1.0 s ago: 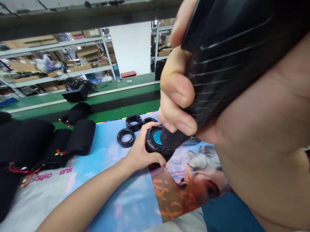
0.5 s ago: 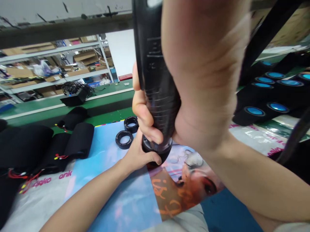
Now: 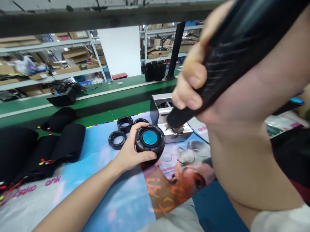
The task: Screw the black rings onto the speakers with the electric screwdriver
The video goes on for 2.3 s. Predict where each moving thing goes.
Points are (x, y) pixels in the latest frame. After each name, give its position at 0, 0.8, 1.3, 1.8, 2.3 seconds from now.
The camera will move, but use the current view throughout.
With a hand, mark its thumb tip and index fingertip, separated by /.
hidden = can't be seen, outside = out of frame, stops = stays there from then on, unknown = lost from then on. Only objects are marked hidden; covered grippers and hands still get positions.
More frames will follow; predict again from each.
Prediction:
black electric screwdriver: hidden (212, 71) (219, 81) hidden hidden
left hand: (158, 158)/(147, 126) (159, 159)/(147, 127) (160, 163)/(149, 126) (164, 163)/(152, 126) (164, 166)/(148, 120)

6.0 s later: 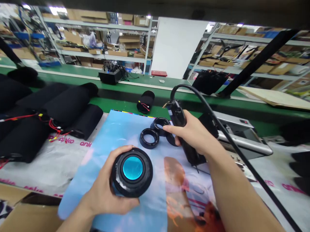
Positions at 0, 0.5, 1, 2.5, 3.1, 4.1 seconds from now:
black electric screwdriver: (184, 134) (151, 137) (142, 165) (162, 157) (165, 160) (164, 171)
black speaker with blue end: (132, 172) (134, 173) (131, 178) (142, 175) (144, 179) (147, 190)
black plastic ring: (149, 138) (146, 141) hidden (144, 172) (145, 176) (147, 188)
left hand: (142, 204)/(128, 148) (146, 211)/(126, 143) (164, 204)/(147, 149) (163, 215)/(130, 133) outside/(138, 144) (162, 214)/(147, 150)
right hand: (162, 127)/(170, 120) (149, 146)/(143, 131) (138, 178)/(139, 157) (156, 191)/(145, 162) (154, 203)/(149, 166) (164, 213)/(152, 169)

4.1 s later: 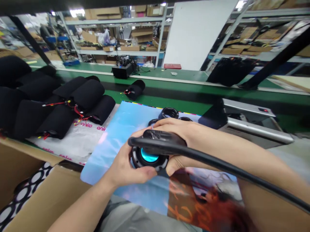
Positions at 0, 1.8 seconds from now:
black speaker with blue end: (149, 157) (222, 150)
black plastic ring: (149, 155) (222, 149)
left hand: (159, 172)/(151, 129) (238, 168)/(225, 133)

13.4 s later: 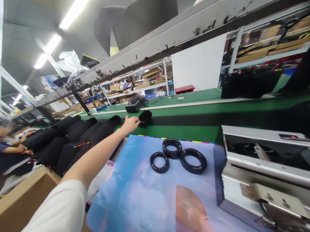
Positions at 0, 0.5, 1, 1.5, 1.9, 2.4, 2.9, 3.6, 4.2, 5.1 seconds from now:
black electric screwdriver: hidden hidden hidden (159, 162) (166, 161) (157, 174) (156, 183) (145, 176) (142, 176) (137, 177)
black speaker with blue end: hidden (106, 128) (123, 173) (130, 186) (132, 188) (129, 187) (128, 187) (126, 184) stops
black plastic ring: (159, 162) (159, 162) (159, 162) (158, 159) (157, 157) (142, 163) (141, 171) (125, 182) stops
left hand: (141, 123)/(138, 120) (117, 130)/(106, 121) (124, 182)/(112, 146) (135, 211)/(124, 165) (140, 211)/(120, 166) (139, 208)/(125, 164) (135, 217)/(122, 159) (131, 216)/(128, 156) (126, 221)/(139, 171) (127, 223)/(128, 165)

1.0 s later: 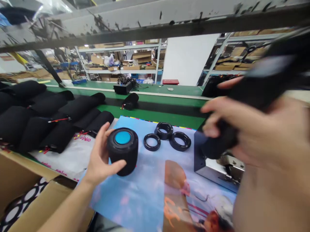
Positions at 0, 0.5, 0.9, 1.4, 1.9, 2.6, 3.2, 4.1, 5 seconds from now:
black electric screwdriver: hidden (151, 141) (161, 140) (164, 149) (163, 156) (157, 150) (152, 151) (146, 152) (143, 154)
black speaker with blue end: (123, 150) (130, 161) (133, 163) (129, 163) (129, 162) (128, 160) (128, 161) (126, 162) (124, 162)
black plastic ring: (152, 142) (152, 139) (151, 137) (145, 140) (143, 147) (129, 157) (128, 158) stops
left hand: (126, 158)/(108, 123) (134, 182)/(123, 143) (138, 181)/(120, 144) (140, 179)/(124, 142) (137, 186)/(120, 137) (136, 186)/(128, 134) (131, 190)/(142, 147) (132, 192)/(128, 142) (131, 195)/(128, 142)

